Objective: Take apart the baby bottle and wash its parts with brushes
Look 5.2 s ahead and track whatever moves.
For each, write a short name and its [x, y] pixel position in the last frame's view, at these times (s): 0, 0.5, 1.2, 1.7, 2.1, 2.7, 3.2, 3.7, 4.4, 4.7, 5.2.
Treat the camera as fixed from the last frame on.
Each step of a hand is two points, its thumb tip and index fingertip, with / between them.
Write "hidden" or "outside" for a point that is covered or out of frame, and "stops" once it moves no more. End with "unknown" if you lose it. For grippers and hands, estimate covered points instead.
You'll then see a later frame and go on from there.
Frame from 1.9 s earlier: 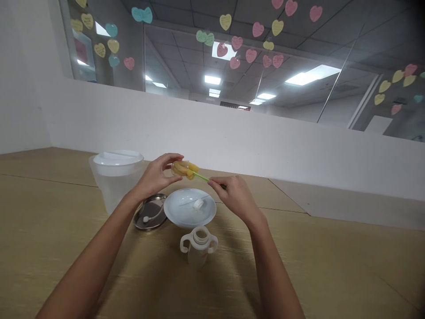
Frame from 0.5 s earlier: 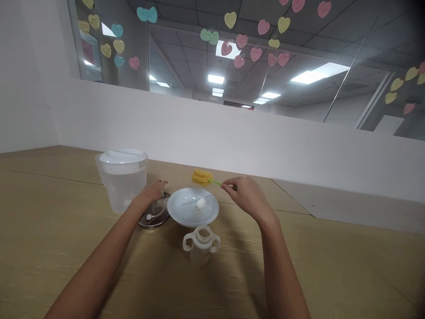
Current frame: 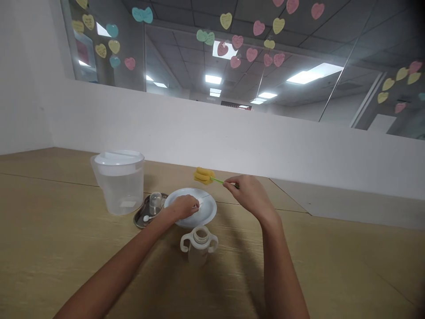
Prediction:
yellow sponge brush with green handle: [213, 179] [213, 179] [214, 179] [209, 183] [201, 186] [206, 184] [204, 186] [205, 188] [197, 187] [198, 185] [216, 184]
clear silicone nipple: hidden hidden [195, 208] [187, 177] [183, 179] [188, 179] [189, 176] [194, 181] [170, 179] [170, 188] hidden
left hand: [198, 209]/[198, 209] [194, 209]/[198, 210] [191, 210]/[192, 208] [191, 178]/[192, 175] [188, 175]/[184, 182] [191, 178]/[186, 184] [191, 178]/[189, 178] [196, 183]/[194, 182] [174, 173]/[164, 184] [177, 188]/[177, 188] [188, 197]/[189, 198]
right hand: [226, 183]/[224, 189] [226, 183]/[222, 188] [227, 183]/[223, 187] [222, 186]/[219, 191] [215, 188]/[216, 195] [217, 187]/[222, 197] [218, 188]/[223, 200] [217, 190]/[222, 200] [212, 189]/[217, 200] [213, 187]/[215, 197] [228, 185]/[226, 190]

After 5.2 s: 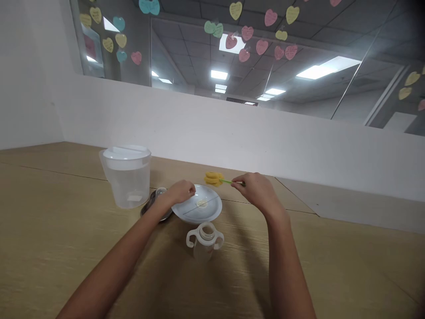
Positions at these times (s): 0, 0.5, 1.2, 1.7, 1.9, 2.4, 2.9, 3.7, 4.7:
yellow sponge brush with green handle: [222, 181] [221, 181] [220, 180] [221, 180] [222, 180] [221, 180] [217, 180] [215, 175] [207, 175]
white screw collar ring: [202, 202] [202, 202] [202, 202] [202, 202] [202, 202] [198, 191] [194, 179] [204, 169] [203, 171]
left hand: [193, 193]/[194, 194] [201, 202]/[197, 200] [160, 200]/[159, 196] [172, 194]/[168, 191] [188, 194]/[189, 191] unknown
right hand: [234, 183]/[233, 188] [233, 183]/[230, 188] [232, 184]/[230, 187] [233, 183]/[230, 186] [233, 183]/[231, 186] [233, 183]/[230, 184] [230, 182]/[226, 184] [234, 181]/[230, 186] [226, 180]/[226, 194]

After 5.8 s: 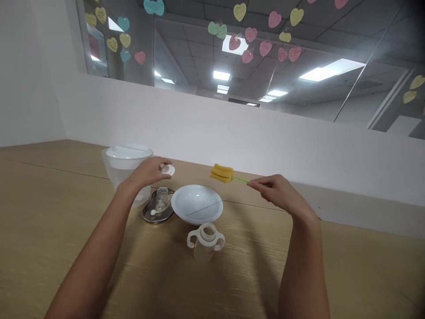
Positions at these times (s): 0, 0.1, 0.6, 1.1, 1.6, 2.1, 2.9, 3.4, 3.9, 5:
yellow sponge brush with green handle: [233, 176] [231, 178] [239, 180] [235, 179] [231, 183] [229, 185] [221, 190] [219, 195] [222, 194] [214, 191]
white screw collar ring: [169, 169] [167, 177] [161, 199] [159, 203] [159, 207] [160, 207] stops
left hand: [171, 176]/[172, 166] [167, 182]/[171, 172] [170, 200]/[164, 196] [158, 208]/[165, 198] [163, 211]/[165, 200] [171, 204]/[167, 200] [169, 180]/[163, 170] [112, 147]/[81, 134] [98, 146]/[99, 152] [228, 230]/[223, 225]
right hand: [250, 183]/[259, 198] [247, 185]/[257, 199] [252, 184]/[253, 193] [249, 184]/[249, 192] [245, 186]/[245, 194] [244, 187]/[242, 194] [233, 193]/[230, 195] [232, 198]/[228, 200] [234, 196]/[232, 199] [223, 194]/[221, 194]

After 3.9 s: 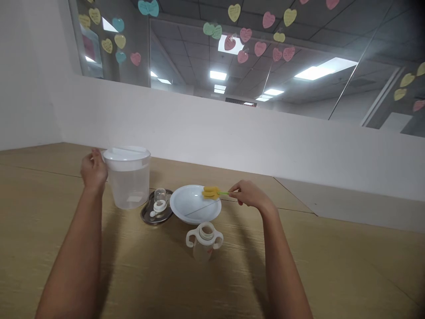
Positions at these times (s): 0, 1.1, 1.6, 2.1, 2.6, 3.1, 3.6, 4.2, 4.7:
yellow sponge brush with green handle: [220, 193] [212, 191] [213, 188] [211, 181] [218, 177] [235, 153] [216, 174] [210, 184] [208, 186]
baby bottle with white handles: [204, 241] [204, 241] [204, 241] [204, 241] [207, 243] [190, 167] [185, 173] [196, 184] [194, 185]
left hand: [95, 149]/[96, 154] [224, 228]/[220, 223] unknown
right hand: [232, 195]/[229, 198] [221, 194]/[219, 194] [225, 190]/[222, 190] [224, 184]/[220, 185] [230, 181]/[226, 182] [252, 168]/[246, 167] [235, 184]/[229, 186] [218, 187]/[212, 190] [215, 187]/[213, 187]

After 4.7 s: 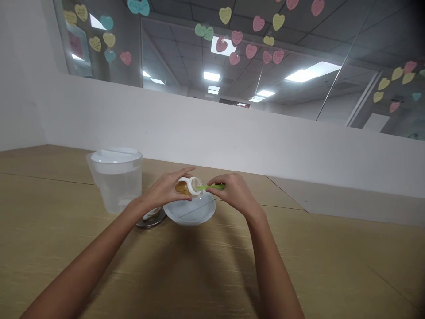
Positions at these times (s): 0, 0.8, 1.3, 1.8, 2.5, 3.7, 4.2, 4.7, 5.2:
yellow sponge brush with green handle: [201, 188] [201, 186] [200, 185] [200, 189] [198, 179] [244, 156] [240, 157] [240, 160] [236, 168]
baby bottle with white handles: [187, 187] [183, 185] [182, 186] [183, 189] [177, 184] [171, 184] [183, 191] [194, 193] [215, 231]
left hand: [194, 198]/[196, 169] [190, 196]/[191, 174] [190, 194]/[190, 177] [189, 197]/[191, 181] [183, 195]/[183, 175] [172, 188]/[178, 176] [183, 194]/[190, 188] [199, 196]/[193, 171] [220, 245]/[221, 205]
right hand: [208, 189]/[206, 189] [211, 187]/[205, 184] [214, 183]/[209, 188] [211, 188]/[204, 187] [222, 171]/[220, 168] [279, 162]/[279, 160] [275, 160]/[275, 159] [274, 161]/[273, 160] [266, 165]/[264, 163]

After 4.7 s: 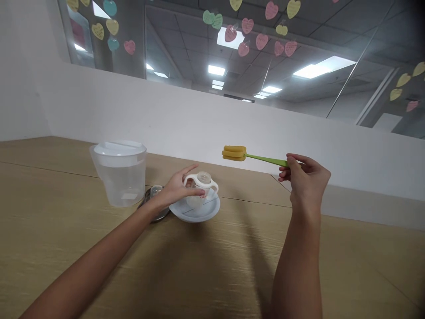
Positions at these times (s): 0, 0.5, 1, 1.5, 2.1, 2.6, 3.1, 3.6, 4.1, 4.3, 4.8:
yellow sponge brush with green handle: [250, 156] [244, 165] [236, 175] [232, 190] [230, 211] stops
baby bottle with white handles: [199, 189] [220, 228] [219, 238] [218, 241] stops
thin wire straw brush: [193, 209] [193, 209] [193, 209] [193, 209] [193, 209] [193, 209] [193, 209] [200, 205] stops
left hand: [205, 193]/[198, 166] [227, 243]/[227, 202] [229, 256]/[230, 214] [225, 242]/[224, 195] [146, 161]/[143, 149] [166, 195]/[163, 197] [162, 202]/[160, 200] [163, 200]/[160, 199] [167, 199]/[163, 197] [168, 201]/[165, 199] [164, 197]/[160, 195]
right hand: [287, 159]/[286, 157] [277, 162]/[275, 161] [261, 171]/[260, 171] [248, 186]/[246, 187] [241, 220]/[240, 217] [237, 218]/[236, 217] [220, 192]/[223, 199] [221, 199]/[219, 199] [223, 201]/[219, 201] [224, 201]/[219, 200] [227, 200]/[223, 200]

